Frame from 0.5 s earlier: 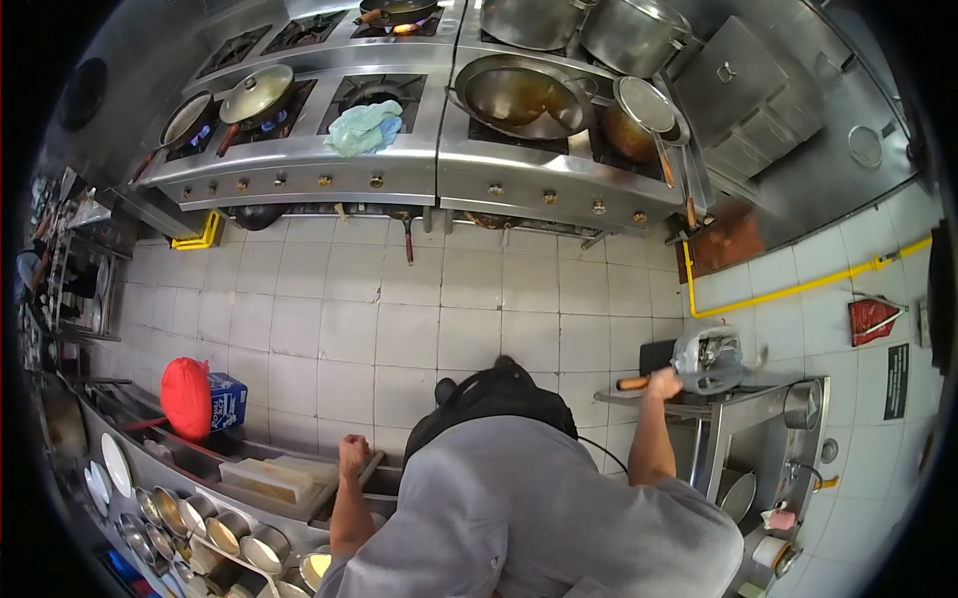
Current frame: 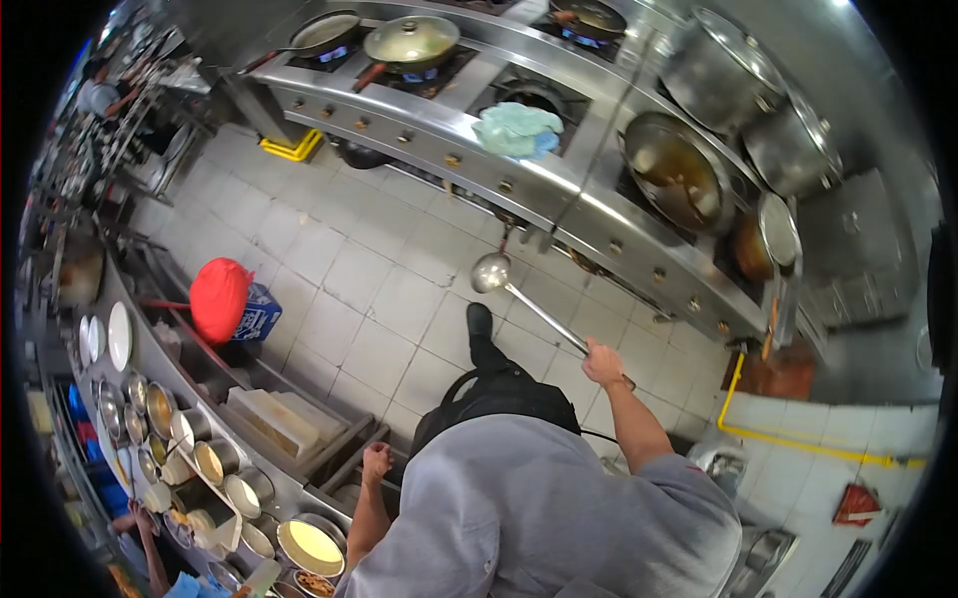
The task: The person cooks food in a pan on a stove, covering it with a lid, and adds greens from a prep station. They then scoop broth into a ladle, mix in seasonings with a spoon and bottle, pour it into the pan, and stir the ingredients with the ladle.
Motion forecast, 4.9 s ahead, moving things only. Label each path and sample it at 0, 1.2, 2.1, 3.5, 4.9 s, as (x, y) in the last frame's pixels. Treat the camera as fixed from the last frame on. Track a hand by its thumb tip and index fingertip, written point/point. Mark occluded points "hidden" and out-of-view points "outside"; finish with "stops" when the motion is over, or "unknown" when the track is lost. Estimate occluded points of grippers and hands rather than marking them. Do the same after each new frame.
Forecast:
long metal ladle with wooden handle: (548, 320) (535, 118) (511, 120) (449, 61) (442, 34)
glass lid with knob: (410, 39) (410, 39) (408, 38) outside (273, 102)
left hand: (388, 445)/(389, 447) (318, 336)/(320, 340) (410, 25)/(407, 18) outside (260, 84)/(258, 88)
right hand: (592, 360)/(593, 348) (512, 151)/(516, 155) (485, 151)/(487, 157) (440, 80)/(443, 92) (446, 51)/(457, 60)

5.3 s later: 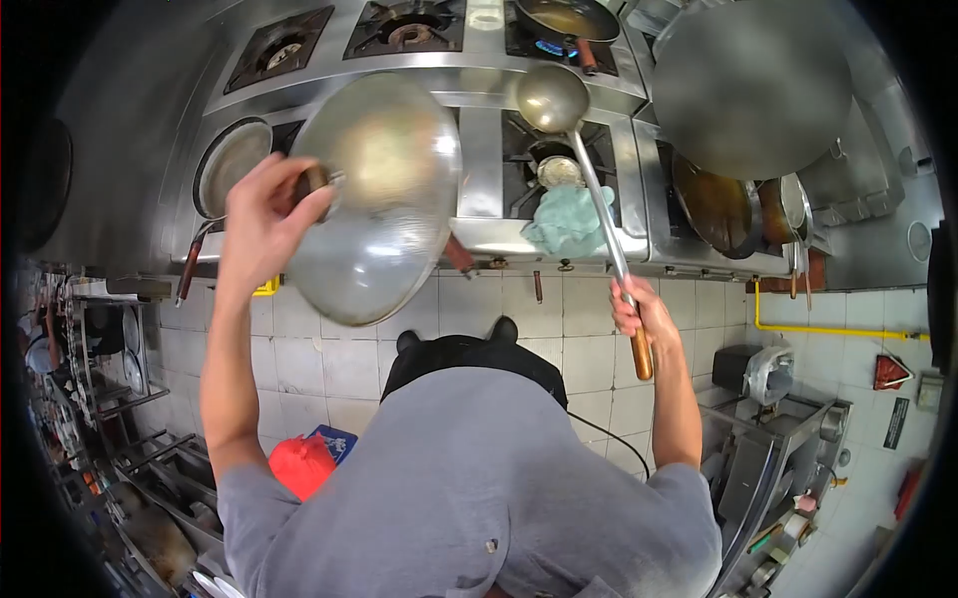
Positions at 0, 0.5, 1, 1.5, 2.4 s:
long metal ladle with wooden handle: (603, 212) (695, 298) (665, 265) (566, 203) (451, 166)
glass lid with knob: (371, 199) (556, 166) stops
wooden-handled frying pan of vegetables: (386, 157) (386, 157) (386, 157) (383, 138) (386, 146)
left hand: (325, 197)/(317, 174) (575, 160)/(568, 147) (491, 192)/(466, 169) (445, 229)/(446, 234) (429, 247)/(425, 250)
right hand: (625, 275)/(619, 295) (696, 348)/(682, 362) (676, 327)/(665, 343) (605, 272)/(602, 291) (490, 199)/(504, 194)

